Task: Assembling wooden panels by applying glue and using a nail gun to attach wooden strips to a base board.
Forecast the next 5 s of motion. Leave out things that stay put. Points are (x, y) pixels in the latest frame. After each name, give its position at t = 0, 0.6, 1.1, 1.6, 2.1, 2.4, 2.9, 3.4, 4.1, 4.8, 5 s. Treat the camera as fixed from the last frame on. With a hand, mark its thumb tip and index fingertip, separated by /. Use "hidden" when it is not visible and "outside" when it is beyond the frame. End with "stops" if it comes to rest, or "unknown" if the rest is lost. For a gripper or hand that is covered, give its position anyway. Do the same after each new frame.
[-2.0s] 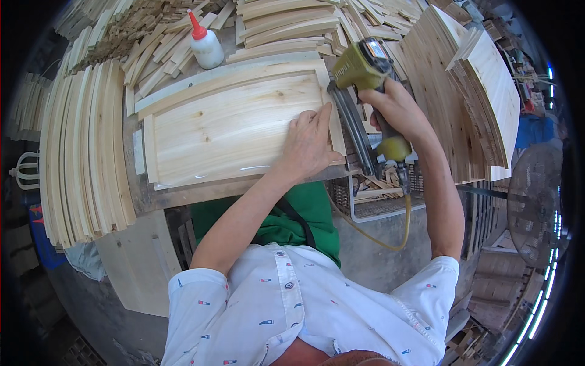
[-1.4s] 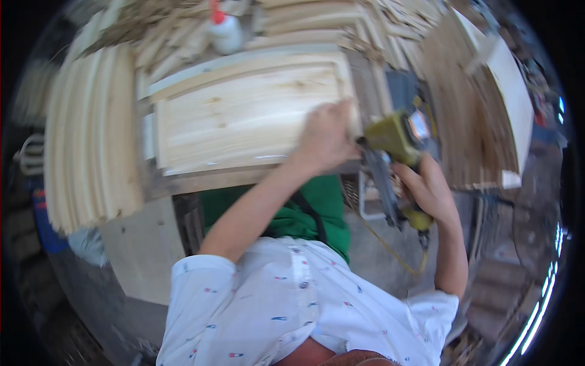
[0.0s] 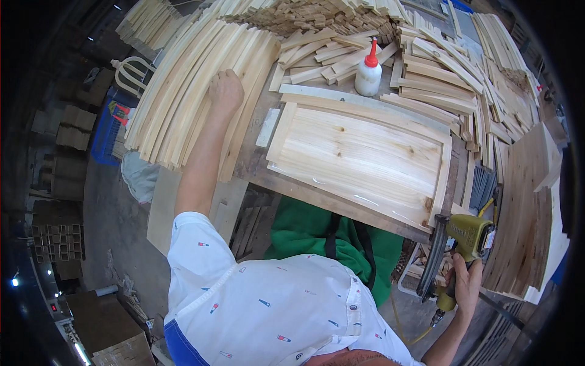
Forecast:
olive-green pneumatic nail gun: (460, 254) (458, 252) (458, 252) (458, 235) (458, 231) (463, 250) (461, 238) (453, 250) (469, 224) (467, 225) (466, 228)
long wooden strip: (219, 99) (219, 99) (257, 73) (335, 195) (347, 192) (355, 198) (354, 196) (349, 195) (347, 192) (336, 191) (336, 191)
left hand: (406, 191)/(417, 167) (263, 88)/(259, 82) (303, 92)/(300, 90) (355, 117)/(354, 115) (348, 111)/(348, 99) (269, 186)/(282, 174) (339, 205)/(353, 198) (398, 227)/(409, 221) (389, 202)/(400, 188) (270, 178)/(269, 160) (275, 187)/(274, 165)
right hand: (452, 253)/(453, 257) (457, 279)/(457, 281) (459, 304)/(458, 307) (449, 343)/(446, 348) (457, 317)/(453, 323) (428, 219)/(429, 226) (451, 224)/(453, 228) (481, 268)/(482, 272) (464, 233)/(465, 238) (372, 176)/(380, 172) (381, 172)/(387, 170)

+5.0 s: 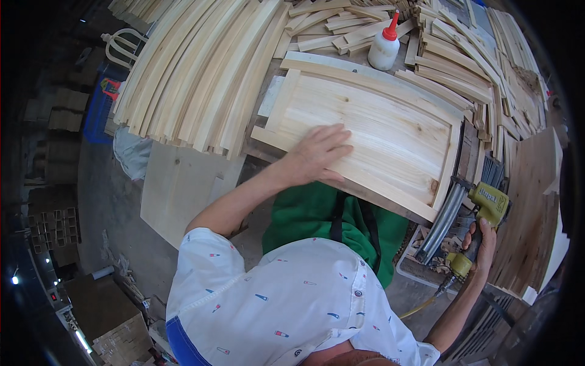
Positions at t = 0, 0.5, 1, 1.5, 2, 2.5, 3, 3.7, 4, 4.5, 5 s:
olive-green pneumatic nail gun: (476, 220) (472, 190) (352, 70) (342, 65) (324, 117) (317, 124) (373, 162) (419, 205) (419, 211) (482, 191) (472, 169)
left hand: (274, 155)/(275, 131) (279, 164)/(279, 134) (325, 155)/(330, 122) (268, 155)/(268, 124) (271, 182)/(264, 141) (269, 172)/(261, 129) (294, 163)/(289, 111) (341, 162)/(348, 127) (354, 152)/(374, 107) (374, 140)/(400, 100) (340, 120)/(360, 78)
right hand: (392, 147)/(398, 146) (437, 138)/(435, 153) (489, 187)/(484, 197) (465, 184)/(466, 193) (287, 103)/(300, 104) (277, 90)/(292, 91) (305, 136)/(319, 137) (359, 159)/(375, 157) (409, 210)/(420, 209) (440, 251)/(448, 250) (439, 246)/(443, 245)

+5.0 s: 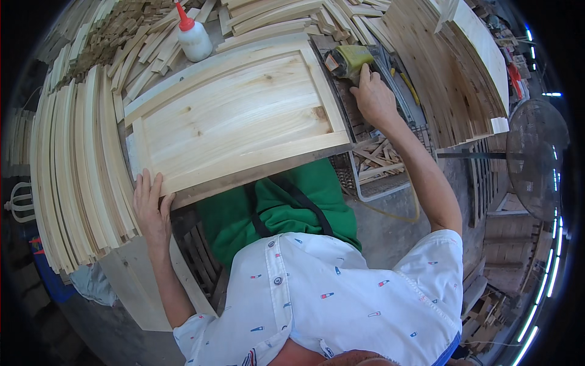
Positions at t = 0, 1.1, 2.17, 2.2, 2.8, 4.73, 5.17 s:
olive-green pneumatic nail gun: (364, 73) (365, 86) stops
wooden panel with frame strips: (233, 117) (233, 117) (297, 89) (291, 90) (258, 131) (150, 329) (146, 331)
long wooden strip: (250, 160) (250, 160) (288, 128) (285, 129) (259, 177) (151, 358) (145, 356)
left hand: (204, 136)/(191, 85) (152, 67)/(148, 53) (288, 318)/(290, 316) (291, 318)/(293, 315) (238, 292)/(237, 289) (182, 294)/(178, 283) (113, 150)/(113, 140)
right hand: (383, 172)/(388, 166) outside (326, 210)/(324, 208) (326, 210)/(324, 208) (297, 189)/(299, 186) (278, 238)/(272, 209) (306, 203)/(298, 190)

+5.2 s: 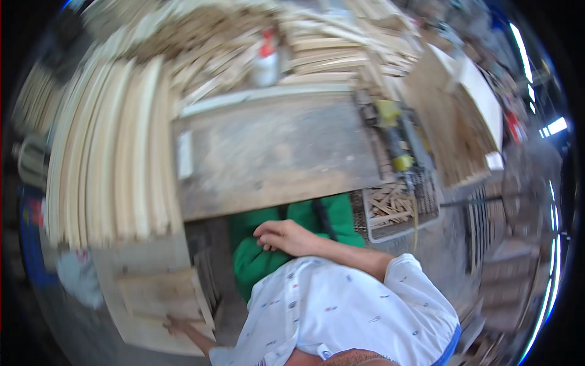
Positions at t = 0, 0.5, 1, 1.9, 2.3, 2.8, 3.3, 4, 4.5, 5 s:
wooden panel with frame strips: (163, 297) (158, 263) stops
long wooden strip: (165, 320) hidden hidden (156, 287) stops
plain knotted wooden board: (480, 96) (480, 96) (499, 120) (312, 144) (327, 125) (319, 130) (304, 131) (303, 140) stops
white glue bottle with red nozzle: (266, 64) (266, 64) (266, 64) (266, 64) (266, 64) (266, 64) (266, 64) (320, 36) (322, 122) (328, 130)
left hand: (196, 112)/(193, 105) (317, 75)/(309, 71) (188, 192)/(177, 188) (411, 92)/(397, 81) (348, 74)/(337, 71) (217, 117)/(219, 112) (194, 134)/(187, 120) (150, 199)/(129, 185) (211, 199)/(197, 179) (300, 114)/(280, 96)
right hand: (356, 215)/(351, 203) (450, 208)/(447, 202) (374, 176)/(366, 172) (450, 144)/(455, 139) (412, 146)/(425, 130) (371, 176)/(363, 173) (337, 167)/(326, 166) (294, 102)/(281, 121) (339, 169)/(328, 176) (351, 228)/(343, 227)

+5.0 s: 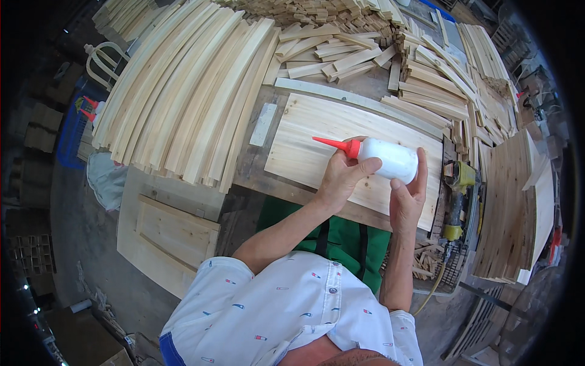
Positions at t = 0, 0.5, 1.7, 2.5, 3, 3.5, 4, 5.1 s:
white glue bottle with red nozzle: (382, 158) (393, 139) (336, 80) (418, 114) (459, 137) (464, 142) (456, 151) (463, 240)
left hand: (360, 133)/(346, 110) (370, 159)/(357, 132) (310, 168)/(309, 142) (328, 184)/(331, 166) (345, 185)/(349, 166) (313, 173)/(318, 155) (282, 175)/(283, 157) unknown
right hand: (371, 260)/(363, 256) (388, 171)/(390, 155) (405, 126)/(404, 115) (402, 94)/(416, 92) (427, 106)/(440, 107) (448, 129)/(458, 128) (464, 146)/(477, 149) (444, 157)/(472, 157)

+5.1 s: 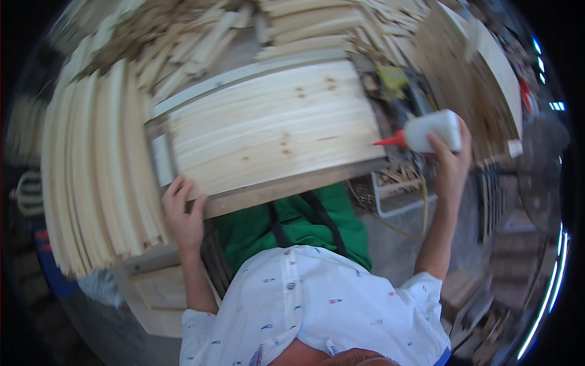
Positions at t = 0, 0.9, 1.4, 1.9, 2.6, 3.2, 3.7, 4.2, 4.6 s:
white glue bottle with red nozzle: (428, 134) (180, 84) (211, 145) (226, 157) (367, 145) (403, 137) (333, 144) (367, 128) (322, 155)
right hand: (356, 73)/(389, 54) (257, 96)/(271, 53) (259, 115)/(256, 92) (184, 131)/(202, 91) (331, 137)/(349, 104) (362, 149)/(382, 112) (333, 161)/(351, 118) (349, 141)/(367, 95) (409, 100)/(435, 63)

